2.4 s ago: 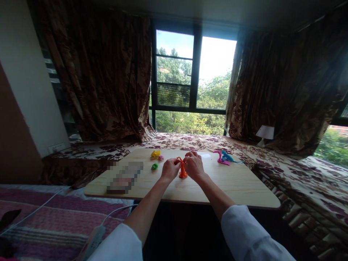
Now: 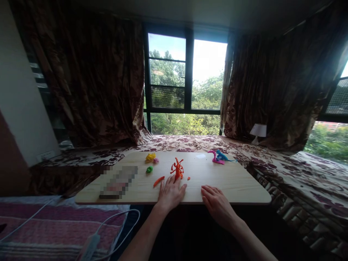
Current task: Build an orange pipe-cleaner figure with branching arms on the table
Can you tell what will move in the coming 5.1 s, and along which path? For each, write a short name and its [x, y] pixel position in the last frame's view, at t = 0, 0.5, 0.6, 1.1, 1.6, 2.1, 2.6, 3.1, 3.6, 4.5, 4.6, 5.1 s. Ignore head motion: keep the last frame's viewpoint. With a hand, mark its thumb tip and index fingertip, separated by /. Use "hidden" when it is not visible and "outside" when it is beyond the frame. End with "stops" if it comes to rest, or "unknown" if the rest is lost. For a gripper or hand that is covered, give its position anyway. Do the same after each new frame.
left hand: [185, 185]/[181, 177] [183, 186]/[181, 178] [183, 186]/[181, 178] [183, 186]/[180, 178] [183, 186]/[180, 178] [183, 186]/[180, 178] [182, 186]/[180, 178] [182, 186]/[180, 178] [182, 187]/[180, 178] [182, 187]/[181, 180] [181, 186]/[181, 180] [172, 185]/[175, 183]
right hand: [205, 196]/[199, 190] [204, 214]/[199, 193] [204, 214]/[197, 193] [206, 215]/[196, 194] [207, 216]/[198, 195] [208, 216]/[200, 195] [210, 215]/[202, 193] [209, 212]/[202, 191] [207, 210]/[199, 190] [214, 209]/[202, 198] [211, 203]/[202, 198] [177, 185]/[178, 180]

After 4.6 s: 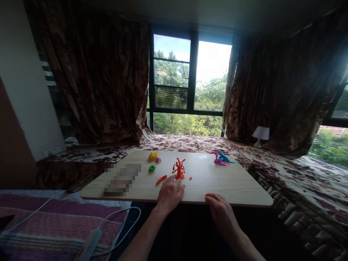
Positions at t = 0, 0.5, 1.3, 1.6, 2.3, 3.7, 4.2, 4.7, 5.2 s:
thin orange branch piece: hidden [176, 183] [165, 174] [165, 175] [168, 175] [173, 175] stops
left hand: [183, 185]/[183, 180] [175, 184]/[177, 182] [165, 174]/[166, 174] [167, 173]/[168, 173] [169, 173]/[170, 174] [173, 174]/[174, 173] stops
right hand: [213, 204]/[203, 198] [180, 184]/[180, 179] [173, 182]/[173, 172] [173, 179]/[172, 171] [175, 179]/[172, 171] unknown

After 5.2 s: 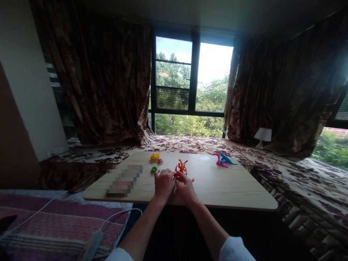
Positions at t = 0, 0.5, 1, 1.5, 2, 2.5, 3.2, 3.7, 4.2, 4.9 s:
left hand: [176, 175]/[176, 177] [174, 180]/[175, 176] [175, 177]/[175, 177] [174, 177]/[175, 177] [174, 176]/[176, 177] [176, 176]/[178, 173] [175, 176]/[174, 177] [175, 176]/[175, 177] [175, 177]/[175, 177] [188, 187]/[186, 179]
right hand: [178, 182]/[175, 172] [187, 190]/[184, 179] [182, 190]/[177, 179] [179, 183]/[175, 172] [179, 184]/[175, 172] [180, 183]/[175, 173] [179, 183]/[175, 173] [179, 183]/[175, 173] [179, 183]/[177, 172] [199, 179]/[196, 177]

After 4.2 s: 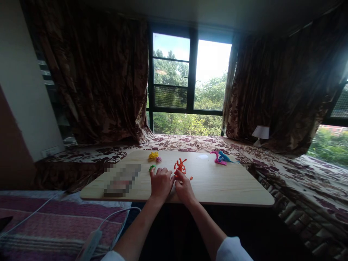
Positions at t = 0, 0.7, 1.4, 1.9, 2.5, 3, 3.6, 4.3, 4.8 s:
small orange piece: [191, 178] [191, 178] [195, 180] [198, 182] [199, 182] [193, 184] [202, 186] [202, 184] [206, 179]
left hand: [173, 175]/[173, 175] [186, 185]/[184, 177] [182, 185]/[183, 179] stops
right hand: [177, 182]/[175, 170] [198, 177]/[195, 175] [201, 183]/[199, 183] [203, 186]/[199, 187] [203, 185]/[199, 184] [198, 183]/[194, 183] [201, 182]/[198, 182] [205, 184]/[203, 185] [209, 180]/[206, 181]

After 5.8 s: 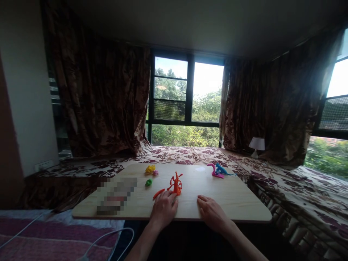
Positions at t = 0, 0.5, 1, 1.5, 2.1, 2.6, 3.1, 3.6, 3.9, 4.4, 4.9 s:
small orange piece: hidden hidden hidden hidden hidden hidden hidden hidden hidden [180, 202] [182, 189]
left hand: [177, 199]/[179, 194] [177, 199]/[180, 194] [177, 200]/[179, 194] [178, 200]/[180, 194] [179, 201]/[181, 195] [179, 201]/[182, 195] [179, 201]/[182, 195] [179, 200]/[181, 196] [173, 199]/[175, 194] [178, 206]/[181, 202] [174, 195]/[173, 193]
right hand: [203, 208]/[197, 202] [199, 225]/[198, 203] [206, 233]/[200, 205] [209, 236]/[201, 207] [204, 234]/[198, 207] [207, 235]/[201, 209] [208, 236]/[201, 210] [219, 231]/[206, 209] [206, 209]/[200, 207] [182, 203]/[181, 201] [182, 190]/[179, 193]

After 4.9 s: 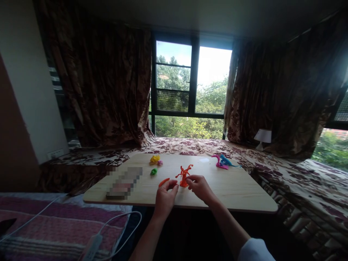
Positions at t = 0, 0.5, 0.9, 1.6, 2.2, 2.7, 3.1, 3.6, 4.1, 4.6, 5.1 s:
right hand: [187, 180]/[184, 182] [187, 182]/[183, 179] [187, 183]/[183, 180] [187, 184]/[183, 180] [190, 184]/[185, 180] stops

